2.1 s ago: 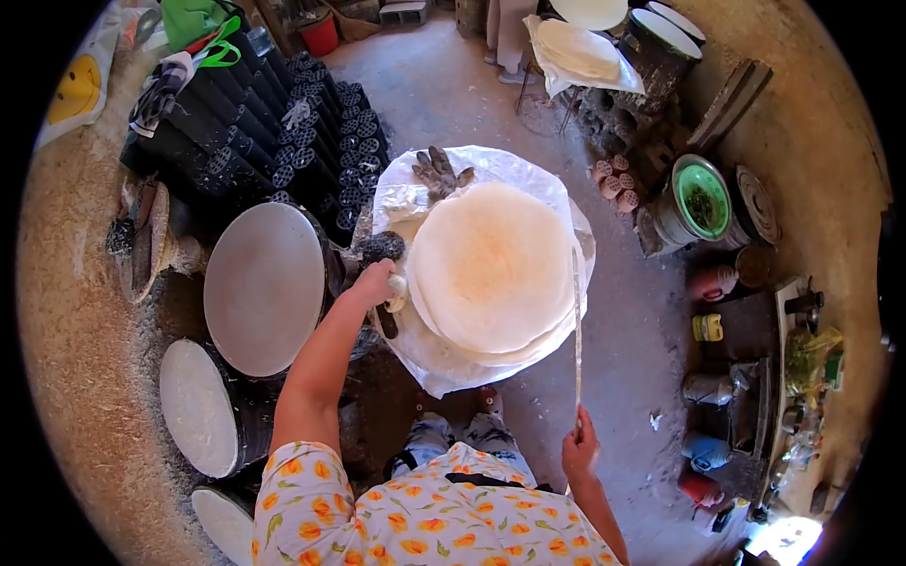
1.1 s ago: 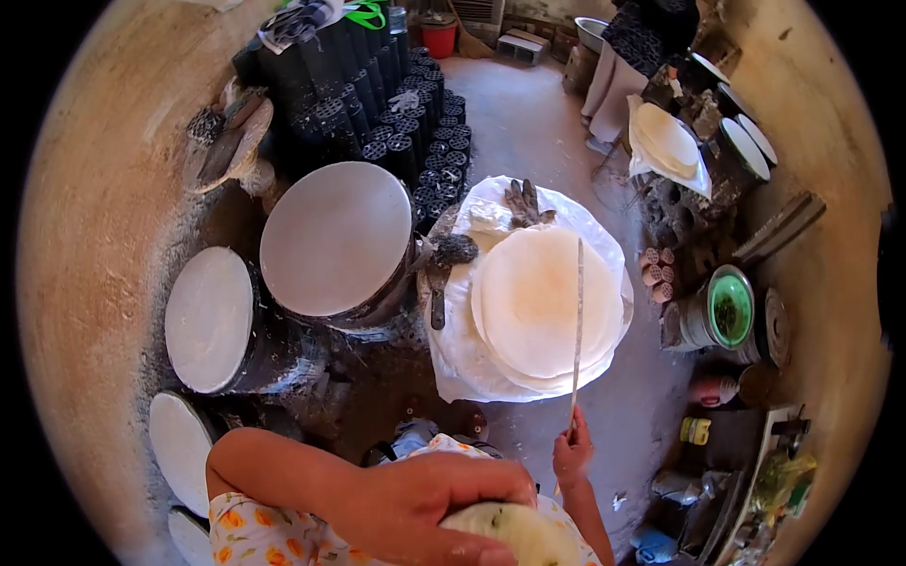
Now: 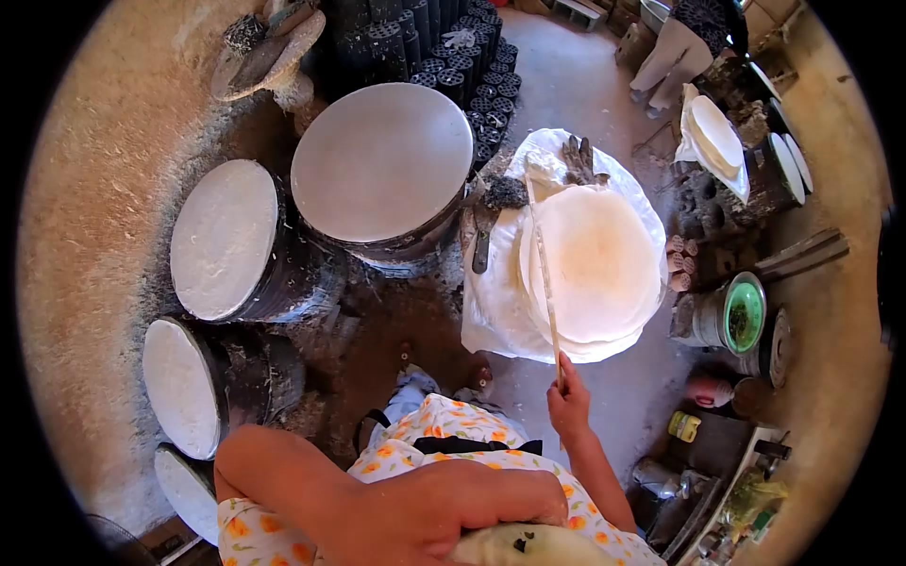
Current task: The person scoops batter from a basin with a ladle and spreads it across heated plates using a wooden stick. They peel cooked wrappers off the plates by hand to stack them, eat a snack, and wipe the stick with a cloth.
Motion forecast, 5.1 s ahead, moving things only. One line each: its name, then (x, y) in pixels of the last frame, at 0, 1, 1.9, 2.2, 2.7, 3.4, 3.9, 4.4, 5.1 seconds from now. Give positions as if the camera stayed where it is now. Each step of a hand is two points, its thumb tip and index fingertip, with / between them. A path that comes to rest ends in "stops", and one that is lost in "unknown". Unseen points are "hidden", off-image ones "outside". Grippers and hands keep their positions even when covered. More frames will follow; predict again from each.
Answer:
long flat wooden stick: (545, 280) (547, 267) (527, 242) (554, 228) (577, 274) (627, 320) (622, 322) (611, 317) (529, 265)
bun with green filling: (527, 548) (257, 432) (477, 284) (427, 245) (476, 237) (500, 205) (506, 214) stops
left hand: outside (247, 493)/(303, 478) (469, 341)/(489, 343) (440, 243)/(466, 277) (464, 224)/(480, 230) (502, 216)/(495, 209) (500, 230)/(499, 224) (475, 236)/(475, 231) (481, 237)/(479, 236)
right hand: (555, 387)/(563, 353) (522, 360)/(543, 323) (524, 333)/(530, 305) (519, 330)/(518, 326) (542, 357)/(541, 355) (580, 392)/(582, 385) (576, 390)/(579, 385) (569, 387)/(570, 382) unknown

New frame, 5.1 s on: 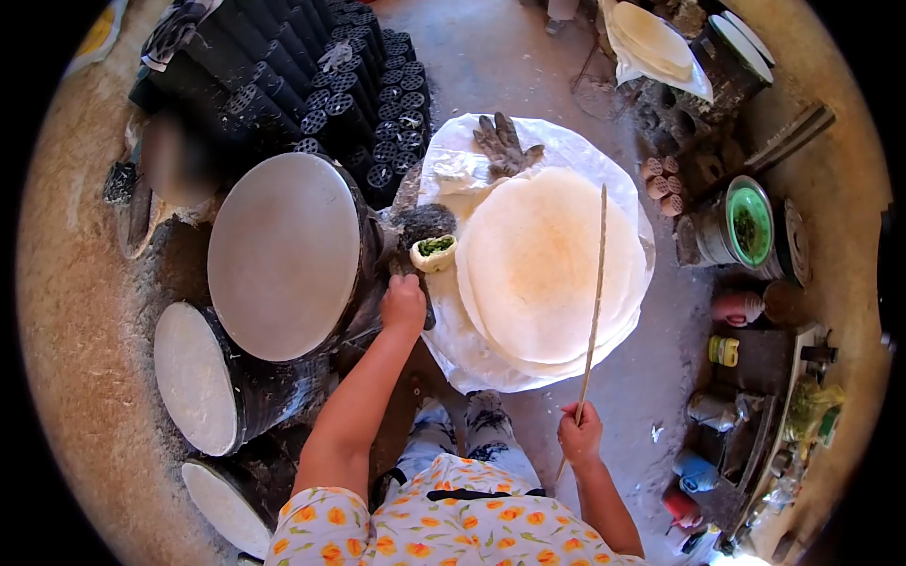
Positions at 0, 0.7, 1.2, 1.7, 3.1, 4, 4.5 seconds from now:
long flat wooden stick: (468, 319) (311, 308) (290, 555) outside outside outside outside

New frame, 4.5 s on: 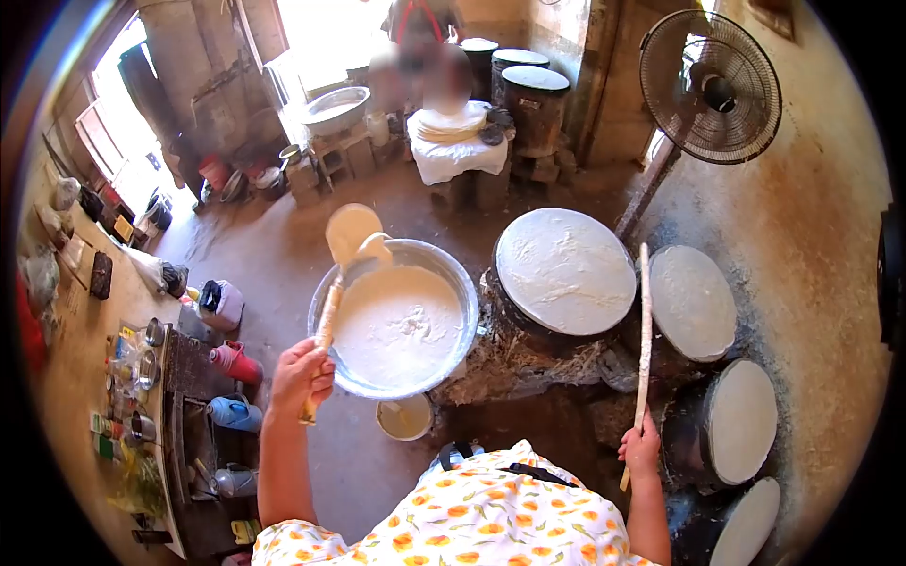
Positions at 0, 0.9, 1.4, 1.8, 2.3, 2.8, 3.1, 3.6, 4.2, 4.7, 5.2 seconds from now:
long flat wooden stick: (644, 361) (600, 348) (704, 465) outside outside outside outside outside outside outside outside
metal ladle with wooden handle: (333, 300) (460, 290) (728, 401) hidden hidden hidden hidden hidden hidden hidden hidden
left hand: (323, 350)/(333, 345) (437, 329)/(437, 333) (695, 418)/(696, 423) outside outside unknown
right hand: (634, 433)/(640, 406) (612, 450)/(614, 421) (638, 545)/(664, 529) outside outside outside outside outside outside outside outside

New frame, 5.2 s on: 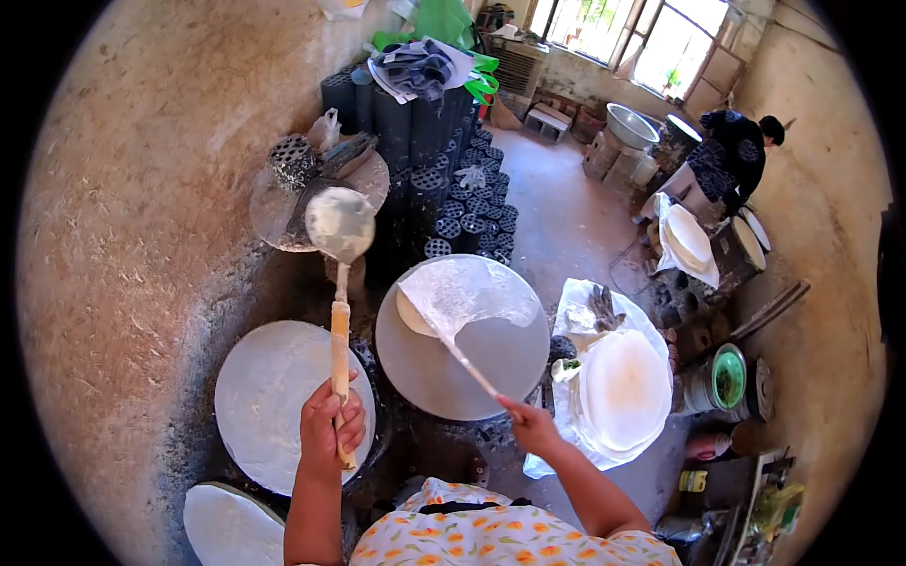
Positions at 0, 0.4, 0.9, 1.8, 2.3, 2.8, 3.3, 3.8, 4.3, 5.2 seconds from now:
long flat wooden stick: (459, 354) (454, 358) (496, 345) (474, 337) (480, 374) (507, 379) (501, 410) (475, 426) (513, 421) (508, 417)
metal ladle with wooden handle: (341, 311) (361, 331) (365, 352) (392, 379) (394, 397) (394, 435) (389, 440) (338, 478) (342, 472) (380, 429)
left hand: (339, 396)/(355, 376) (359, 405)/(370, 388) (374, 425)/(382, 418) (409, 448)/(413, 435) (409, 475)/(421, 448) (417, 494)/(418, 477) (394, 508)/(402, 485) (345, 535)/(353, 534) (343, 527)/(350, 528) (381, 499)/(388, 487)
right hand: (516, 418)/(501, 392) (518, 422)/(500, 396) (538, 394)/(518, 372) (540, 374)/(518, 355) (558, 382)/(530, 374) (587, 383)/(563, 376) (574, 455)/(558, 442) (517, 492)/(503, 474) (537, 497)/(532, 475) (552, 478)/(541, 460)

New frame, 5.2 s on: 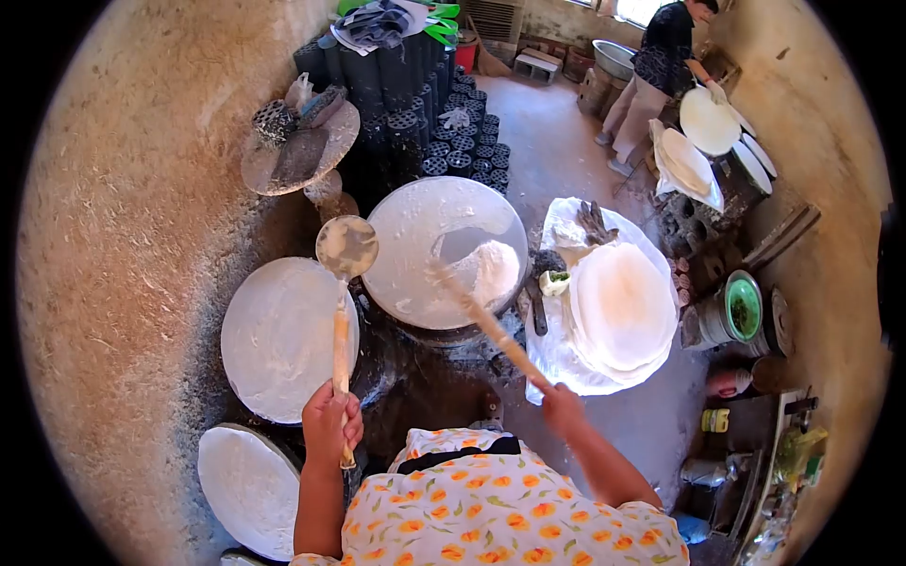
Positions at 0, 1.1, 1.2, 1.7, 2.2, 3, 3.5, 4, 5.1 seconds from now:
long flat wooden stick: (491, 328) (476, 272) (473, 271) (512, 259) (509, 278) (449, 298) (452, 328) (413, 315) (309, 411)
metal ladle with wooden handle: (341, 323) (375, 322) (381, 322) (383, 323) (386, 302) (345, 359) (287, 375) (250, 405) hidden
left hand: (343, 396)/(352, 385) (367, 391)/(375, 383) (370, 391)/(378, 390) (376, 378)/(380, 386) (385, 346)/(390, 351) (334, 432)/(357, 414) (290, 434)/(306, 418) (261, 454)/(274, 438) unknown
right hand: (543, 395)/(529, 374) (523, 345)/(510, 313) (527, 348)/(513, 316) (532, 319)/(524, 289) (541, 362)/(527, 332) (512, 373)/(492, 344) (520, 405)/(502, 381) (488, 372)/(458, 350) (398, 412)/(355, 413)

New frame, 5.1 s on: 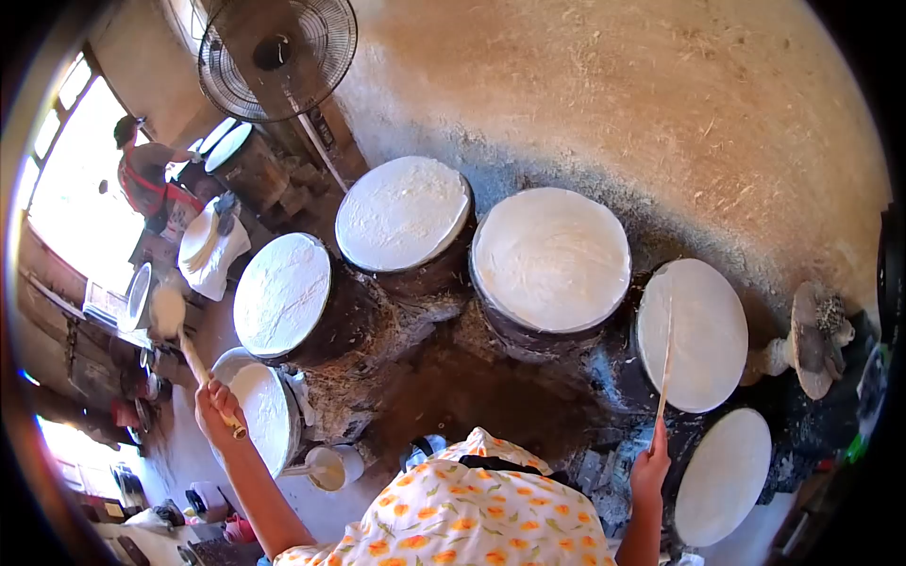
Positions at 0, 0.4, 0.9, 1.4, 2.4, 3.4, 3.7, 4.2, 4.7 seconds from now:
long flat wooden stick: (665, 368) (534, 328) (438, 285) (515, 207) hidden outside outside outside outside
metal ladle with wooden handle: (193, 359) (267, 424) (270, 421) (271, 420) hidden hidden hidden hidden hidden
thin round white wrapper: (551, 260) (551, 260) (551, 260) (578, 235) outside outside stops
left hand: (205, 384)/(212, 372) (265, 423)/(267, 419) (287, 419)/(288, 420) (304, 435)/(305, 433) (452, 403)/(454, 403) (586, 528)/(596, 519) (638, 554)/(662, 545) (644, 559)/(660, 554) (651, 565)/(664, 559)
right hand: (648, 450)/(661, 416) (539, 418)/(550, 382) (500, 342)/(495, 319) (555, 289)/(552, 261) outside outside outside outside outside

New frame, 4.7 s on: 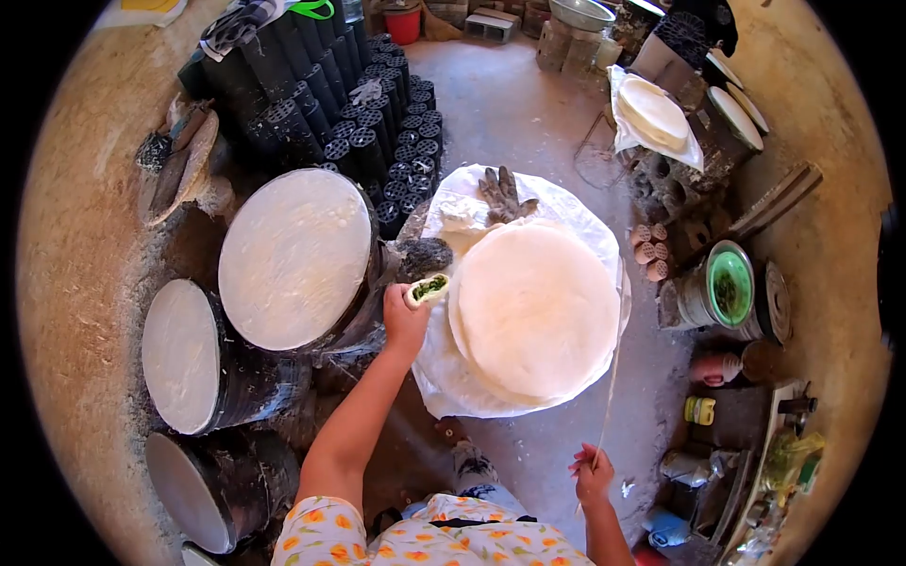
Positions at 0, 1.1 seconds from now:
long flat wooden stick: (610, 389) (374, 352)
right hand: (585, 463)/(583, 448) (433, 428)/(414, 421)

